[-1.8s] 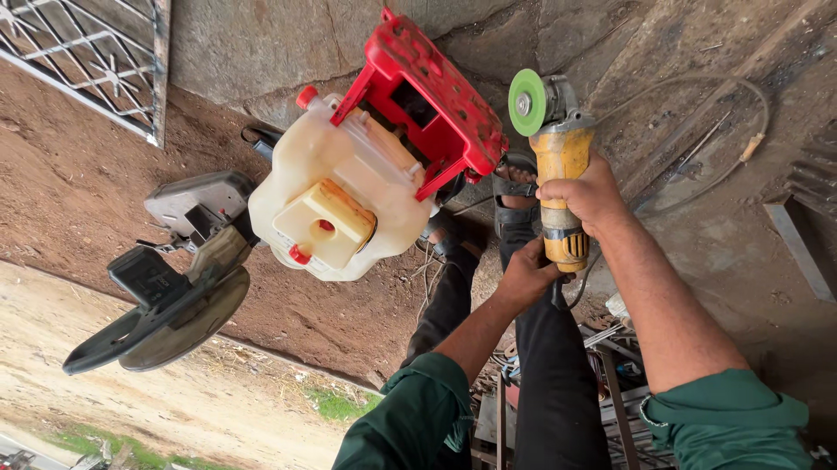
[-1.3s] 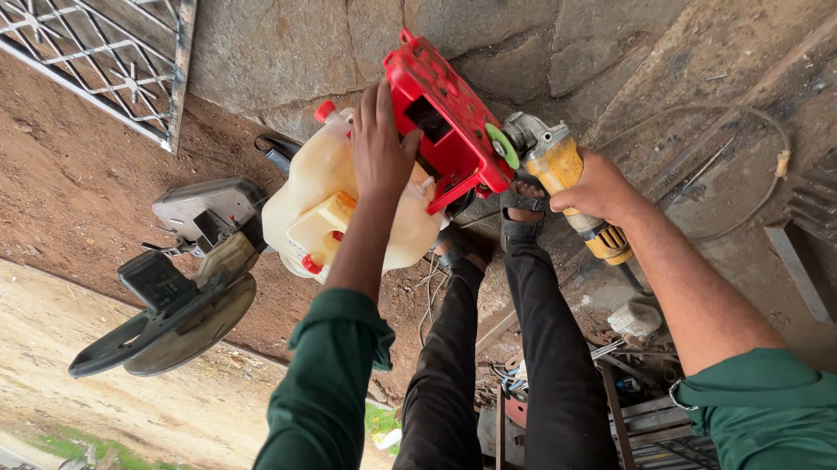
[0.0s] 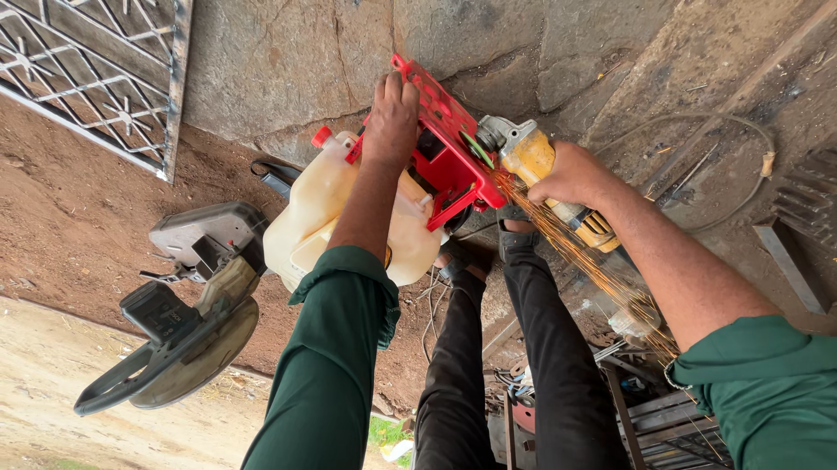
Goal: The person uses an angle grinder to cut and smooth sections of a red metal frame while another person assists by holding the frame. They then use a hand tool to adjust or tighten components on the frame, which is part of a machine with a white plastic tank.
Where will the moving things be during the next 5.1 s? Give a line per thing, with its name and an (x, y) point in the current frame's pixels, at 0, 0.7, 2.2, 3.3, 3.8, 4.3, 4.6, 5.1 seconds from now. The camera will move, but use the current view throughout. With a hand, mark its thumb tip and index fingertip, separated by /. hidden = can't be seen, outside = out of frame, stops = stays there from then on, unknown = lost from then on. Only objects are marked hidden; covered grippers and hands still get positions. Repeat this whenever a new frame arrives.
yellow angle grinder with green disc: (539, 167) (606, 188) (558, 173) (578, 172) (568, 172) (563, 173) stops
right hand: (539, 200)/(544, 164) (595, 216)/(596, 183) (563, 206)/(562, 166) (575, 200)/(573, 167) stops

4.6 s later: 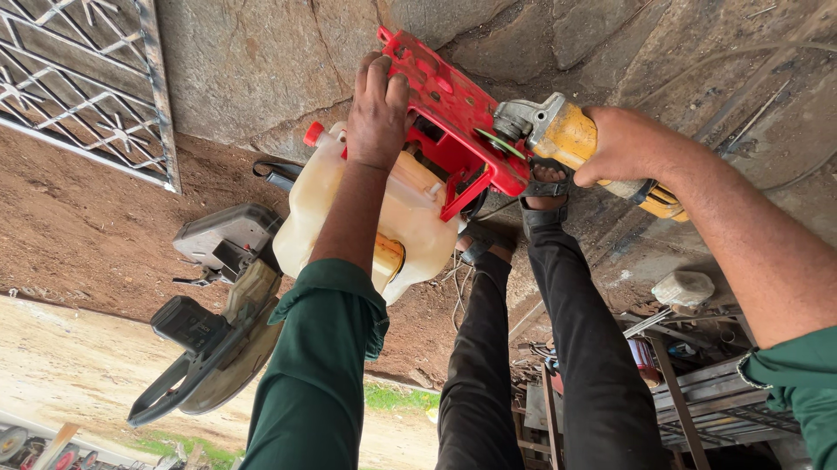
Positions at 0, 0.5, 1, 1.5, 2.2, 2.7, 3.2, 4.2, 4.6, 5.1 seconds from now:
yellow angle grinder with green disc: (578, 144) (577, 141) (574, 140) (611, 130) (578, 148) (571, 150) (566, 147) (587, 149) (577, 147) (568, 149)
right hand: (587, 183)/(585, 139) (594, 181)/(589, 143) (588, 184)/(589, 142) (605, 170)/(613, 127) (586, 188)/(587, 145) (577, 189)/(579, 146) (571, 188)/(577, 144) (592, 192)/(587, 145) (583, 187)/(585, 142) (570, 186)/(579, 144)

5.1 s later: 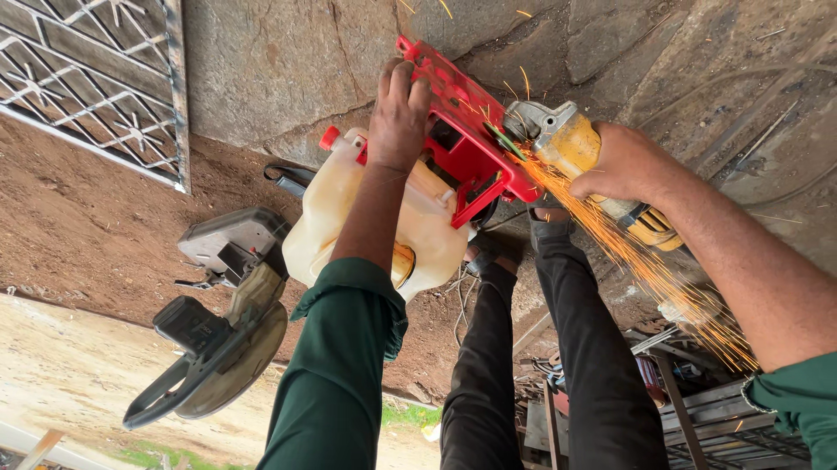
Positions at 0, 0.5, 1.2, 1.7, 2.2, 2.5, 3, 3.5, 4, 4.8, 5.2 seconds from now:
yellow angle grinder with green disc: (581, 157) (579, 153) (606, 154) (590, 155) (576, 149) (581, 152) (607, 158) (602, 155) (592, 152) (580, 152) (593, 153)
left hand: (430, 113)/(423, 85) (431, 115)/(423, 89) (430, 116)/(421, 84) (426, 116)/(419, 85) (431, 114)/(424, 83) (432, 117)/(424, 84) (429, 116)/(422, 84) (421, 104)/(422, 86) stops
right hand: (582, 193)/(591, 153) (577, 187)/(592, 150) (611, 193)/(612, 149) (596, 195)/(600, 152) (582, 188)/(592, 151) (589, 189)/(603, 163) (610, 196)/(613, 161) (611, 194)/(614, 154) (603, 195)/(608, 150) (578, 190)/(590, 146) (602, 193)/(607, 146)

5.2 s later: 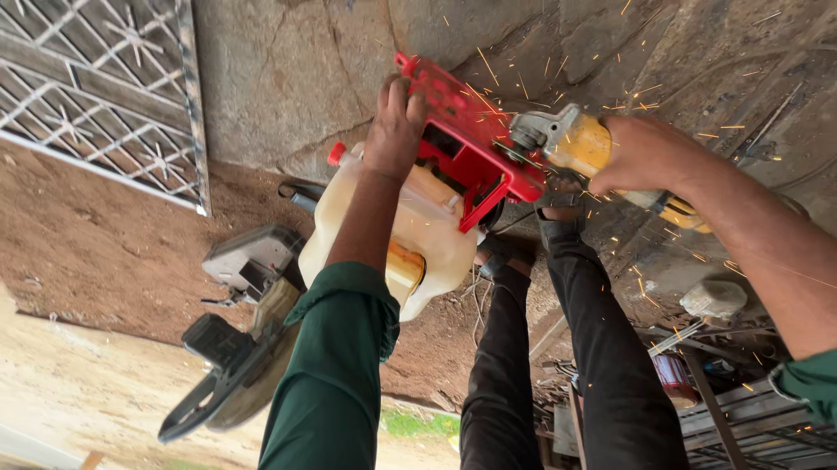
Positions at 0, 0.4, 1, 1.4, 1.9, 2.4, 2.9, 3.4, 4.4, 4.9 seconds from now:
yellow angle grinder with green disc: (591, 153) (614, 157) (598, 153) (594, 152) (590, 152) (589, 153) (597, 156) (609, 160) (586, 162) (583, 163)
right hand: (603, 191)/(605, 145) (621, 194)/(621, 148) (606, 195)/(608, 147) (604, 194)/(605, 147) (594, 193)/(600, 151) (598, 193)/(599, 150) (611, 198)/(603, 155) (616, 198)/(615, 152) (582, 196)/(582, 154) (582, 198)/(596, 161)

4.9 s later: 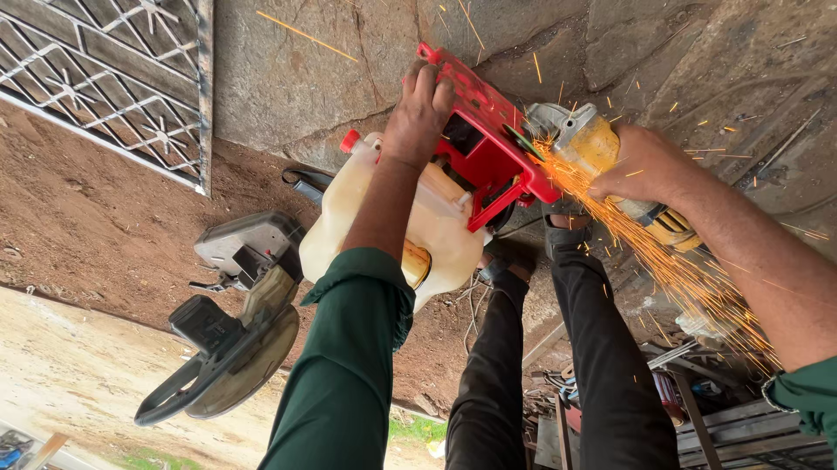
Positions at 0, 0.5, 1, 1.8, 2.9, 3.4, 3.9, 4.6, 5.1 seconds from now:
yellow angle grinder with green disc: (602, 159) (604, 161) (658, 170) (687, 177) (695, 180) (682, 178) (688, 181) (676, 179) (643, 165)
left hand: (437, 104)/(445, 74) (442, 99)/(445, 76) (439, 108)/(444, 87) (657, 289)/(679, 246) (488, 157)/(478, 151) (505, 153)/(499, 139) (498, 151)/(504, 156) (481, 154)/(488, 175) (609, 278)/(590, 217)
right hand: (599, 194)/(615, 157) (601, 196)/(624, 171) (645, 202)/(649, 163) (672, 204)/(646, 185) (698, 189)/(685, 168) (684, 183)/(674, 160) (673, 208)/(664, 179) (664, 205)/(652, 172) (629, 190)/(617, 162)

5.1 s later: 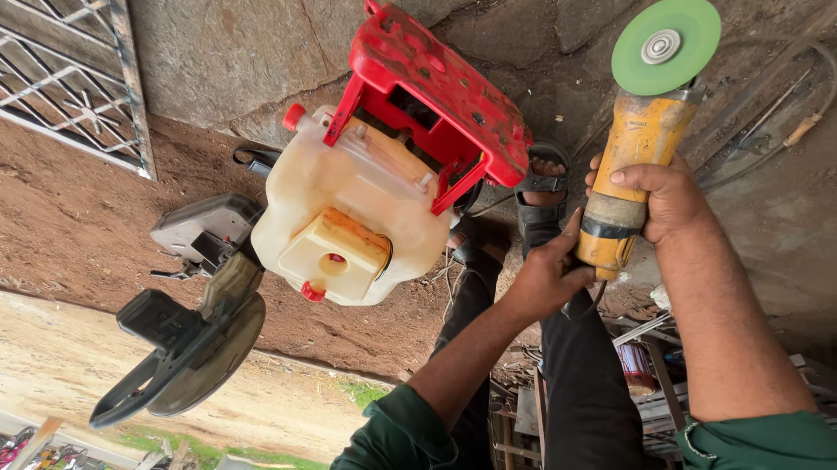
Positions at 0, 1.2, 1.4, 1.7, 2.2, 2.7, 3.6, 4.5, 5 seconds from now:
yellow angle grinder with green disc: (638, 150) (578, 133) (576, 132) (574, 129) (575, 126) (591, 133) (574, 135) (696, 173) (653, 215)
left hand: (600, 278)/(579, 209) (386, 87)/(368, 48) (405, 105)/(371, 60) (402, 101)/(369, 41) (399, 101)/(370, 40) (395, 98)/(367, 43) (404, 99)/(372, 43) (507, 234)/(475, 206) (593, 321)/(613, 298)
right hand: (622, 180)/(609, 146) (580, 175)/(580, 117) (578, 174)/(579, 118) (579, 171)/(579, 117) (581, 165)/(582, 115) (592, 172)/(593, 113) (578, 174)/(581, 117) (680, 202)/(663, 157) (630, 241)/(614, 199)

